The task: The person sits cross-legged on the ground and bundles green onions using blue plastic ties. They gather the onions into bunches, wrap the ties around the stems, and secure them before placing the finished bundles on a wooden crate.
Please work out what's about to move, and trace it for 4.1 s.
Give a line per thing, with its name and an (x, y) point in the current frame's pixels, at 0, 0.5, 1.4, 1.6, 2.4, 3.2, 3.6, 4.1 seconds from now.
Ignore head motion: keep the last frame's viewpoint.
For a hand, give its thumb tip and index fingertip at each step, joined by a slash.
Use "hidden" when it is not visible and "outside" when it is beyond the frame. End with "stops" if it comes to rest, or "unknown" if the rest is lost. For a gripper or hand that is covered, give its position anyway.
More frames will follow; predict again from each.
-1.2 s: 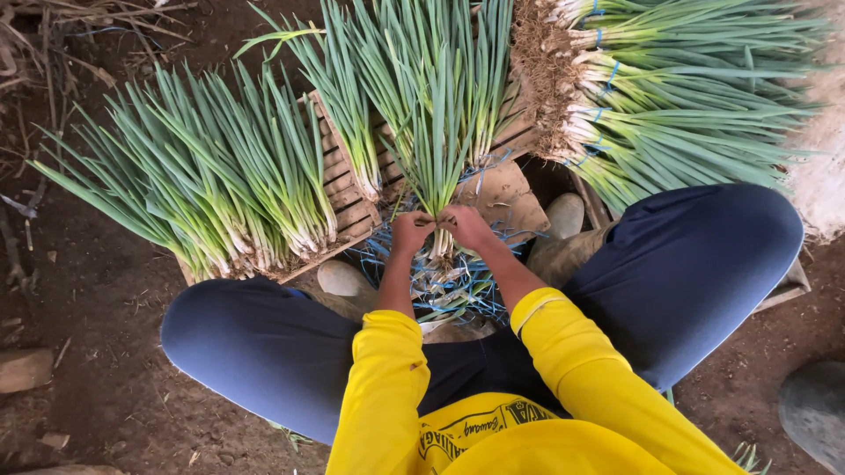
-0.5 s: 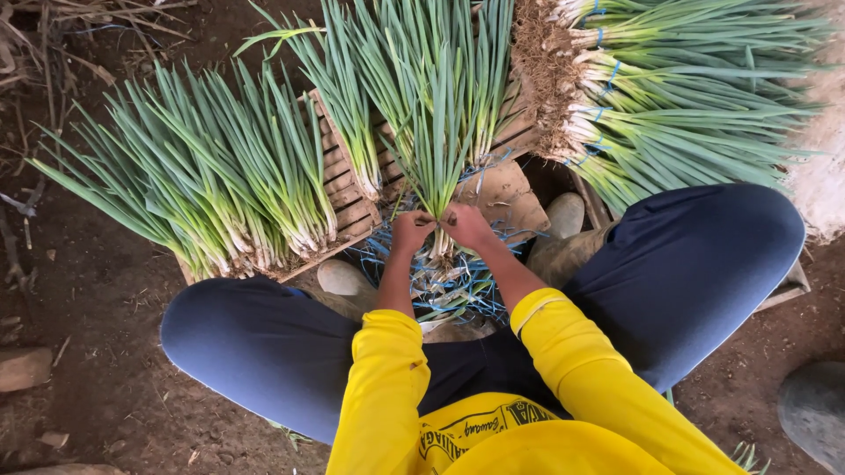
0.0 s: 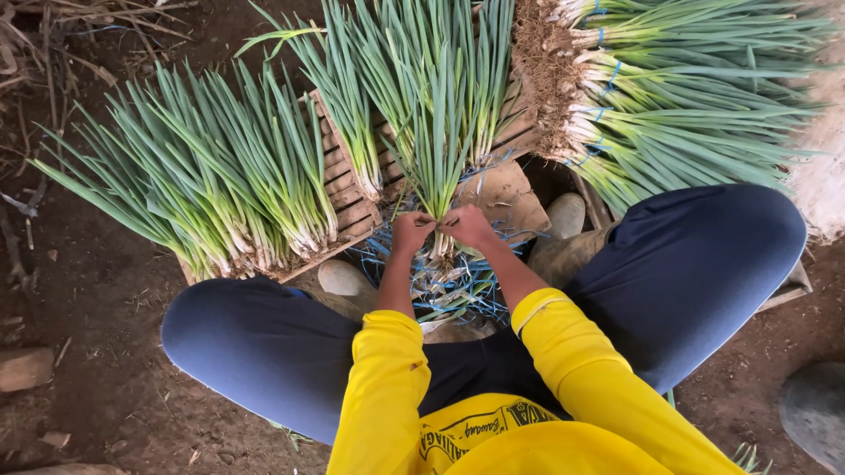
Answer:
bunch of green onions with blue tie: (437, 165) (437, 164) (438, 163) (437, 166) (433, 147) (427, 120) (487, 121) (658, 8)
left hand: (432, 220)/(432, 218) (432, 220)/(432, 218) (425, 219)/(421, 218) (424, 220)/(421, 219) (432, 195)/(413, 203) (450, 178)/(437, 182) (478, 214)/(473, 199) (459, 176)/(459, 164)
right hand: (439, 227)/(440, 225) (442, 226)/(442, 224) (445, 228)/(454, 230) (449, 224)/(459, 230) (439, 214)/(444, 216) (431, 161)/(440, 159) (449, 155)/(467, 143) (627, 5)/(687, 16)

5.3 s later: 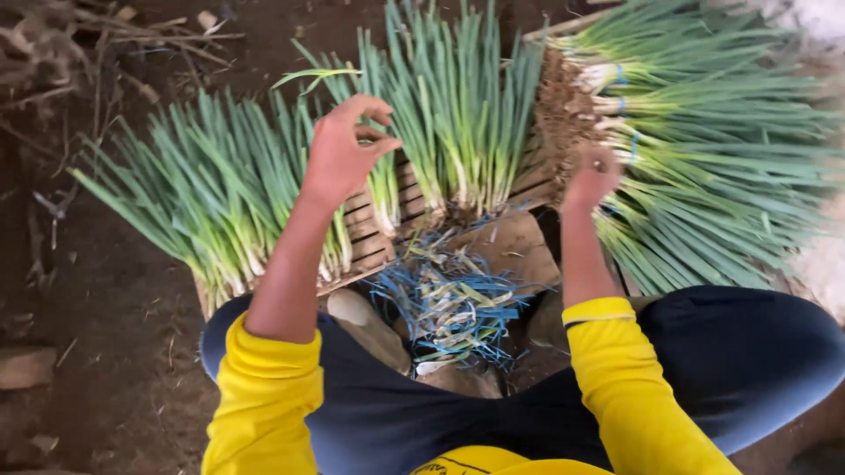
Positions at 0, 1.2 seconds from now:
left hand: (395, 145)/(390, 112) (364, 148)/(362, 142)
right hand: (589, 153)/(594, 154) (382, 214)/(389, 206)

